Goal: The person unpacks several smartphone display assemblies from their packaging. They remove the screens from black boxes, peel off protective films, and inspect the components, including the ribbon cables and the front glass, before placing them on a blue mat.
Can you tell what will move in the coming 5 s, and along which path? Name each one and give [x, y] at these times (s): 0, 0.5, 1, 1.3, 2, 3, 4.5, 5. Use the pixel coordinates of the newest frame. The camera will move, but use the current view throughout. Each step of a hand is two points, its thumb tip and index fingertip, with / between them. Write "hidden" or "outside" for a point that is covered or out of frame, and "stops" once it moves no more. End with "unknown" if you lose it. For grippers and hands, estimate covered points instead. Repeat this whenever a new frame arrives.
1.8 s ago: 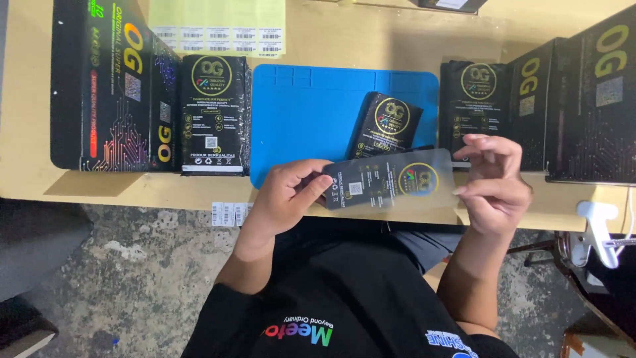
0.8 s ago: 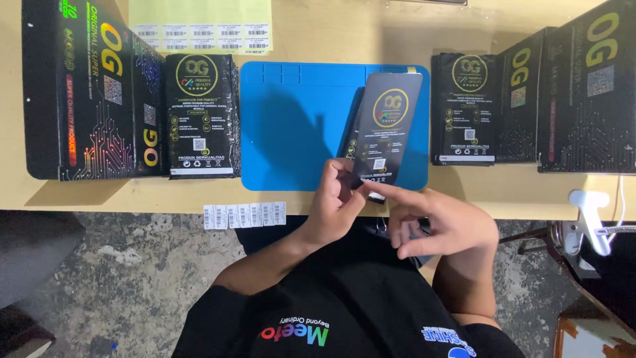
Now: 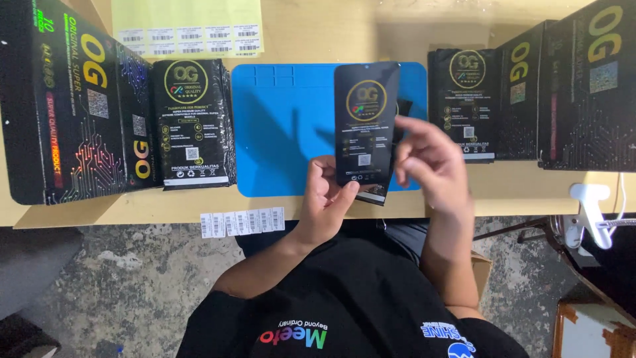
phone display with OG-printed film: [366, 123] [373, 127] [378, 136] [377, 137] [376, 131] [390, 139] [408, 151] [388, 179]
left hand: [356, 184]/[343, 166] [359, 186]/[346, 167] [363, 185]/[352, 169] [360, 185]/[350, 172] [369, 188]/[358, 171] [376, 192]/[364, 177] [376, 200]/[367, 183] [375, 199]/[365, 162]
right hand: [402, 163]/[398, 119] [373, 188]/[369, 156] [369, 182]/[369, 175] [374, 175]/[370, 176] [379, 166]/[377, 158] [396, 166]/[389, 148] [427, 151]/[408, 135] [395, 191]/[392, 172]

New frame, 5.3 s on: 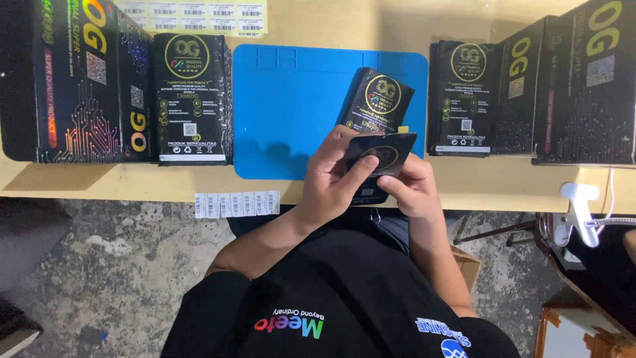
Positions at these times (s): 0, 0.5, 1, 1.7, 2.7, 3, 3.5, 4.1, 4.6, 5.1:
phone display with OG-printed film: [377, 165] [368, 165] [367, 168] [370, 167] [323, 128] [208, 132] [172, 138] [251, 141] [367, 155] [365, 156]
small white barcode sticker: [273, 202] [273, 202] [273, 202] [273, 202] [273, 202] [273, 202] [273, 202] [388, 199] [366, 168] [358, 166]
left hand: [375, 158]/[380, 142] [351, 139]/[371, 134] [364, 149]/[365, 113] [324, 135]/[356, 107] [322, 184]/[310, 120] [241, 213]/[195, 134] [213, 216]/[160, 141] [261, 223]/[255, 137] [343, 209]/[348, 138] [345, 213]/[356, 144]
right hand: [379, 181]/[377, 171] [375, 176]/[369, 163] [374, 180]/[370, 167] [377, 179]/[372, 161] [348, 242]/[361, 172] [333, 257]/[311, 237] [298, 245]/[277, 214] [406, 229]/[392, 211] [351, 166]/[384, 183] [346, 161]/[374, 180]

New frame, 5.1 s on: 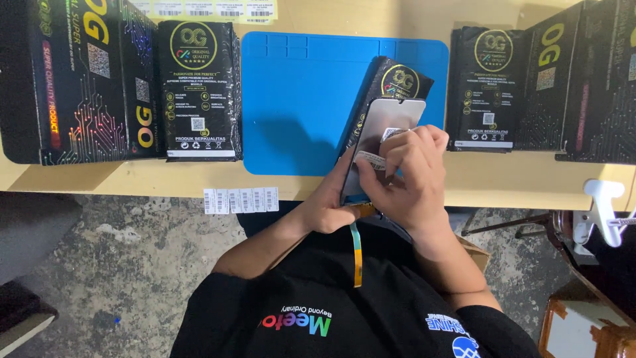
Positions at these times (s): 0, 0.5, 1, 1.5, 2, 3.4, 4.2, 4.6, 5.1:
phone display with OG-printed film: [379, 149] [379, 149] [380, 152] [374, 154] [369, 152] [410, 141] [498, 137] [494, 138] [526, 143]
black OG bubble pouch: [381, 97] [381, 97] [381, 97] [381, 97] [381, 97] [381, 97] [386, 125] [380, 152] [380, 167]
small white barcode sticker: [372, 160] [372, 158] [376, 159] [364, 159] [354, 158] hidden hidden hidden hidden
left hand: [356, 208]/[369, 136] [357, 209]/[374, 138] [369, 205]/[384, 147] [358, 208]/[378, 150] [357, 204]/[361, 143] [374, 178]/[393, 129] [375, 181]/[394, 127] [381, 191]/[386, 130] [368, 195]/[383, 134]
right hand: [360, 155]/[390, 176] [362, 154]/[389, 174] [368, 162]/[403, 166] [374, 139]/[433, 89] [388, 158]/[475, 76] [392, 214]/[399, 166] [478, 164]/[489, 143] [476, 165]/[486, 144] [508, 175]/[524, 151]

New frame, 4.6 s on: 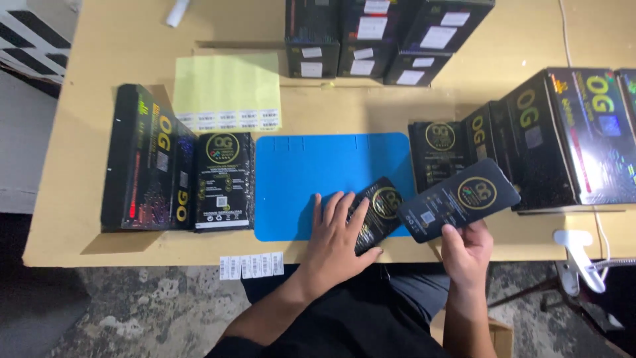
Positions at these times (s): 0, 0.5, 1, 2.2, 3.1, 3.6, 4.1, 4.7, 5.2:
phone display with OG-printed film: [458, 201] [478, 201] [453, 185] hidden hidden hidden hidden hidden hidden
black OG bubble pouch: [366, 217] [366, 228] [378, 223] [387, 176] [440, 169] [443, 167] stops
black OG bubble pouch: [223, 180] [223, 180] [223, 180] [223, 180] [223, 180] [223, 180] [218, 185] [230, 210] [369, 232]
left hand: [372, 250]/[368, 199] [361, 254]/[363, 201] [379, 251]/[368, 193] [379, 240]/[353, 189] [375, 244]/[384, 225] [262, 235]/[268, 220] [236, 234]/[239, 213] [243, 266]/[231, 251] [337, 267]/[350, 262]
right hand: [449, 224]/[453, 206] [472, 228]/[479, 208] [436, 208]/[438, 186] [408, 220]/[418, 185] [428, 224]/[448, 195] [449, 215]/[465, 186] [394, 243]/[390, 215] [376, 243]/[368, 240] [443, 220]/[440, 218]

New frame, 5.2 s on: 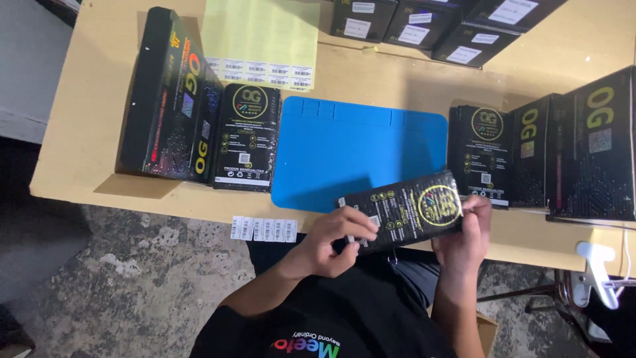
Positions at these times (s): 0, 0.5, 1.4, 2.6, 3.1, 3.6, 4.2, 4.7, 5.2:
black OG bubble pouch: [399, 213] [405, 208] [399, 200] [392, 172] stops
phone display with orange ribbon cable: hidden hidden [484, 216] [409, 202] [354, 153] [359, 154] stops
left hand: [360, 244]/[375, 241] [378, 229]/[379, 180] [381, 223]/[373, 182] [373, 223]/[401, 207] [347, 221]/[354, 167] [351, 223]/[357, 173] [352, 222]/[362, 175] [344, 200]/[364, 169] [349, 200]/[368, 169]
right hand: [473, 212]/[468, 209] [466, 213]/[469, 211] [521, 233]/[509, 243] [434, 170]/[441, 198] [395, 242]/[401, 239] [389, 256]/[361, 218] [386, 255]/[364, 216] stops

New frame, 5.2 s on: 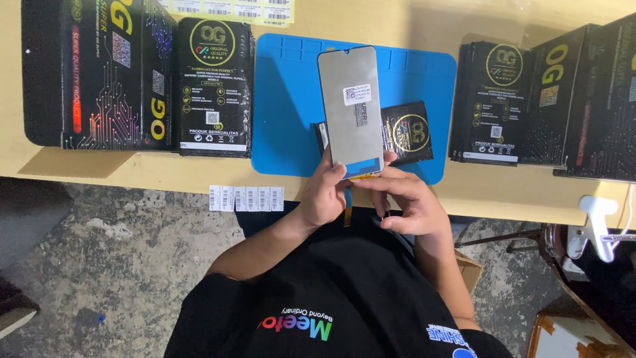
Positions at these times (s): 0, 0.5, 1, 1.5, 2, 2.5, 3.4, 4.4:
phone display with orange ribbon cable: [351, 112] [335, 109] [337, 109] [346, 111] [343, 110] [346, 109] [355, 118] [355, 114]
left hand: [340, 168]/[362, 129] [326, 164]/[345, 131] [326, 162]/[346, 130] [332, 161]/[357, 126] [332, 159]/[350, 125] [332, 155]/[366, 133] [359, 192]/[358, 143] [357, 172]/[362, 128]
right hand: [384, 225]/[359, 182] [387, 227]/[360, 182] [390, 214]/[363, 181] [371, 229]/[349, 190] [363, 262]/[341, 231] [362, 237]/[357, 201] [364, 202]/[357, 179] [359, 184]/[411, 124]

